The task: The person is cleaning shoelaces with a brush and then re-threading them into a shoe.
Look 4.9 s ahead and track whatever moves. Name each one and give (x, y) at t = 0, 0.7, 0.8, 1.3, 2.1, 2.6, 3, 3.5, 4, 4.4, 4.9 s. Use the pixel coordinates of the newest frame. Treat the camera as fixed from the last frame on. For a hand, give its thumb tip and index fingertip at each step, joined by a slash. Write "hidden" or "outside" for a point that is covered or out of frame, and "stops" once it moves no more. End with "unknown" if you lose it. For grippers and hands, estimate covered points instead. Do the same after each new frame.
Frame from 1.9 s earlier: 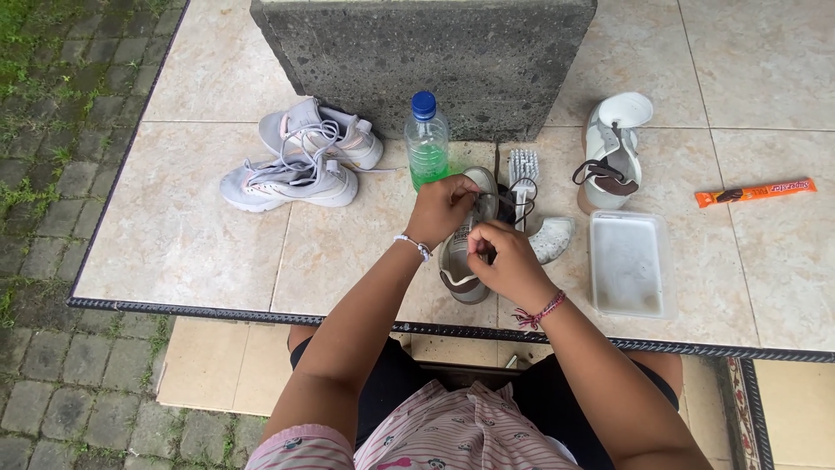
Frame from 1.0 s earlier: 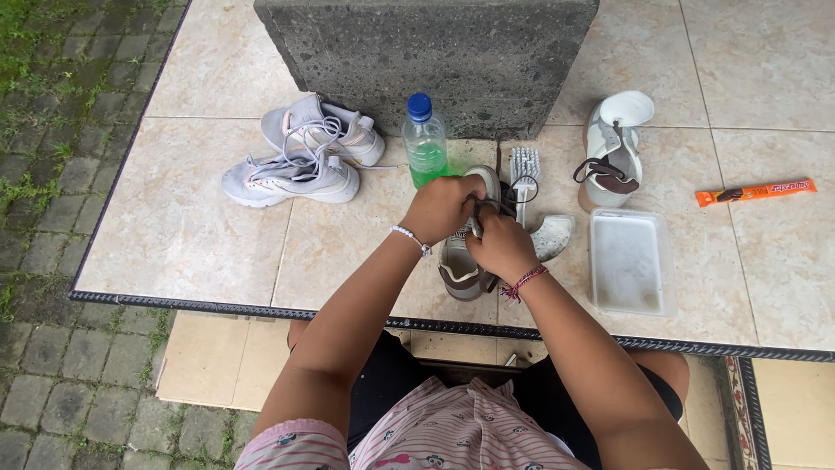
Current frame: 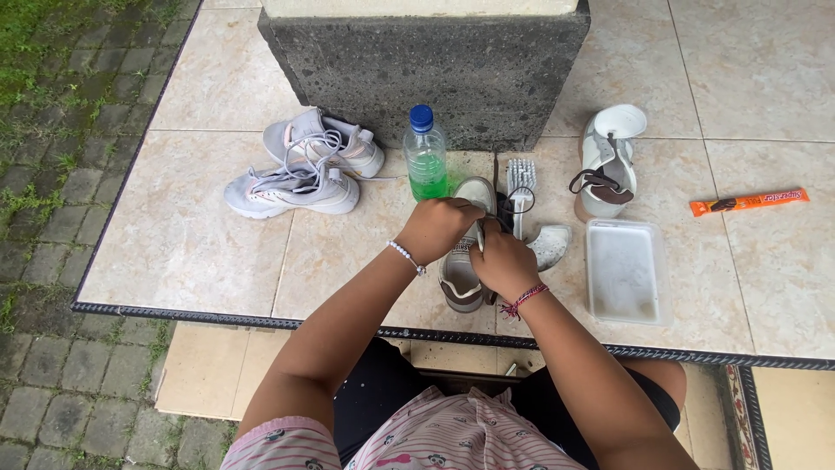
brown shoelace: (491, 219) (501, 210) (498, 215) (476, 226) (477, 232) (453, 219) (450, 227) (441, 216) (412, 229) (454, 194) (479, 210)
left hand: (467, 216)/(477, 219) (479, 224)/(499, 220) (477, 236)/(493, 234) (469, 206)/(463, 222) (458, 226)/(471, 229) (432, 168)/(441, 175) (464, 260)/(431, 245) (437, 267)/(435, 214) (443, 268)/(438, 217) (445, 270)/(437, 217) (456, 271)/(444, 217)
right hand: (477, 245)/(486, 235) (484, 257)/(490, 241) (484, 258)/(490, 245) (477, 259)/(486, 244) (467, 252)/(483, 228) (470, 257)/(479, 226) (462, 227)/(457, 206) (456, 201)/(455, 202) (446, 211)/(455, 204) (459, 193)/(476, 208) (517, 153)/(486, 164)

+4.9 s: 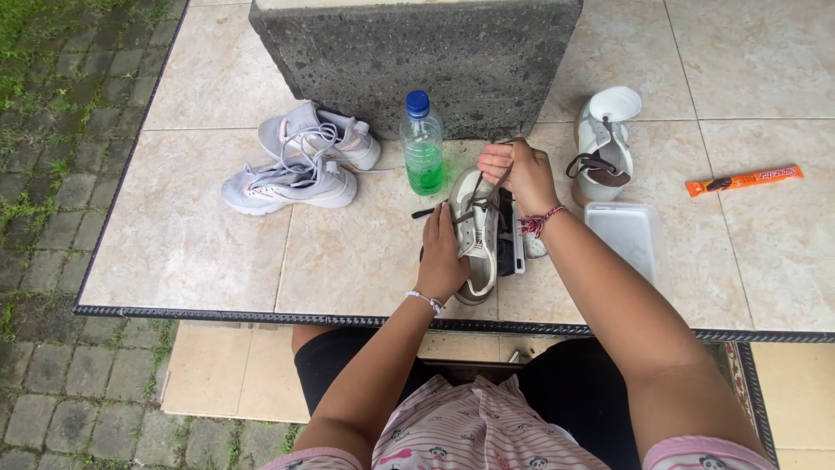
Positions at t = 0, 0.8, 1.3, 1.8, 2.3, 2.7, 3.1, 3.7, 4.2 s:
white and grey sneaker with brown heel: (475, 236) (468, 238) (466, 235) (468, 233) (474, 231) (481, 220) (479, 217) (478, 218) (478, 224)
brown shoelace: (480, 196) (456, 208) (475, 176) (490, 179) (468, 197) (483, 182) (493, 179) (483, 187) (486, 189)
left hand: (458, 258)/(445, 204) (448, 254)/(441, 200) (449, 256)/(431, 205) (447, 251)/(445, 201) (455, 245)/(455, 196) (458, 238)/(463, 185) (456, 233)/(461, 181) (453, 223)/(478, 200) (454, 232)/(476, 196)
right hand: (516, 138)/(485, 150) (466, 194)/(456, 182) (505, 140)/(500, 139) (511, 157)/(507, 146) (473, 185)/(474, 192) (497, 150)/(496, 151) (515, 168)/(513, 159) (493, 198)/(491, 195) (492, 202)/(489, 192)

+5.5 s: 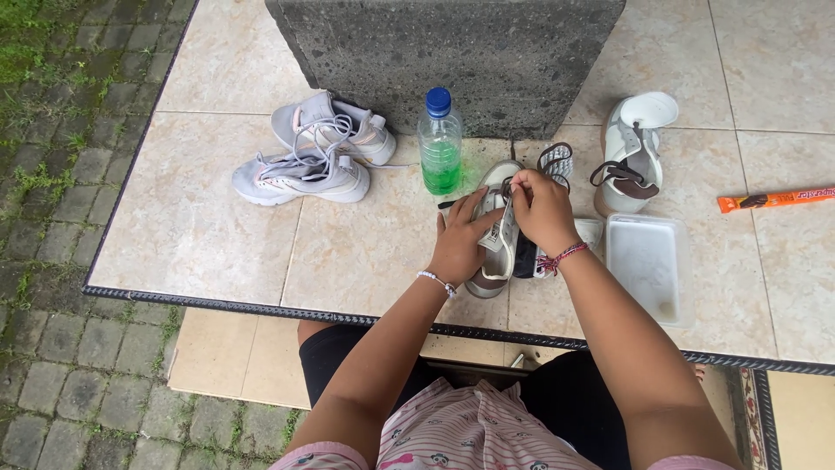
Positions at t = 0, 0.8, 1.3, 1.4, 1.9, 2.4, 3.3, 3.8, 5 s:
brown shoelace: (509, 187) (508, 185) (515, 180) (514, 180) (520, 175) (520, 195) (534, 169) (501, 196) (494, 183)
right hand: (516, 188)/(514, 185) (513, 182)/(521, 159) (531, 155)/(524, 158) (525, 157)/(521, 167) (547, 137)/(536, 171) (554, 209)/(560, 226) (591, 133)/(606, 130) (497, 202)/(494, 196) (495, 183)/(506, 188)

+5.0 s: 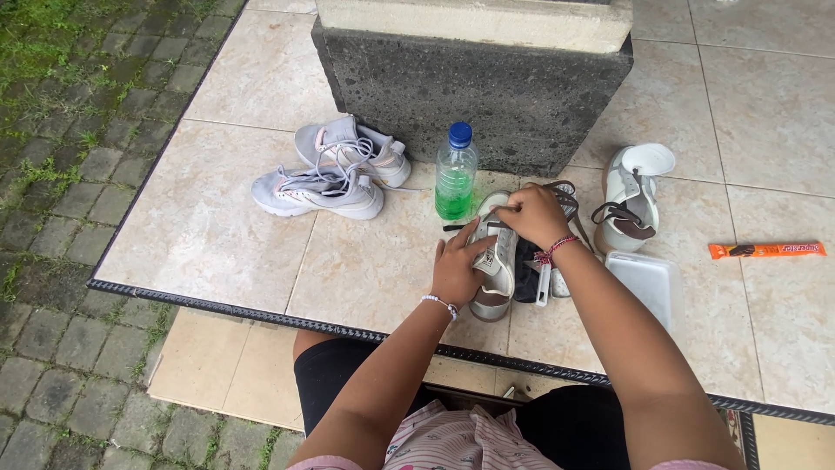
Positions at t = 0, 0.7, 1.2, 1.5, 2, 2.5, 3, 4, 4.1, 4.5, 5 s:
brown shoelace: (502, 213) (537, 201) (590, 175) (541, 223) (521, 217) (523, 214) (544, 212) (534, 221) (539, 222) (524, 231) (511, 235)
right hand: (504, 213)/(513, 219) (583, 145)/(556, 149) (724, 83)/(687, 95) (585, 161)/(579, 159) (528, 213)/(529, 222) (555, 196)/(558, 207) (602, 183)/(637, 202) (585, 224)/(580, 223) (608, 227)/(601, 226) (540, 230)/(541, 247) (521, 244)/(523, 239)

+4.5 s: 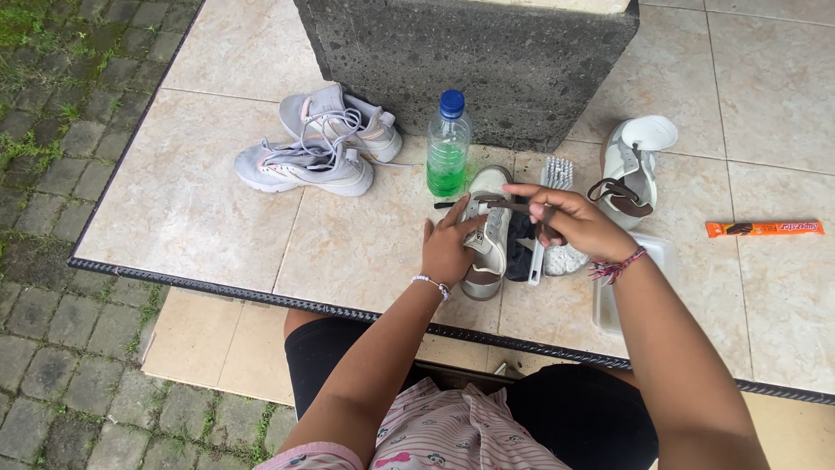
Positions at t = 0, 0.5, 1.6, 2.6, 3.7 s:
brown shoelace: (515, 206) (503, 211) (532, 174) (485, 188) (622, 160)
left hand: (462, 250)/(487, 220) (462, 251)/(487, 222) (463, 250)/(489, 221) (460, 251)/(484, 222) (449, 250)/(457, 217)
right hand: (532, 205)/(532, 223) (513, 220)/(515, 215) (570, 136)/(566, 142) (482, 186)/(487, 190) (628, 122)/(639, 124)

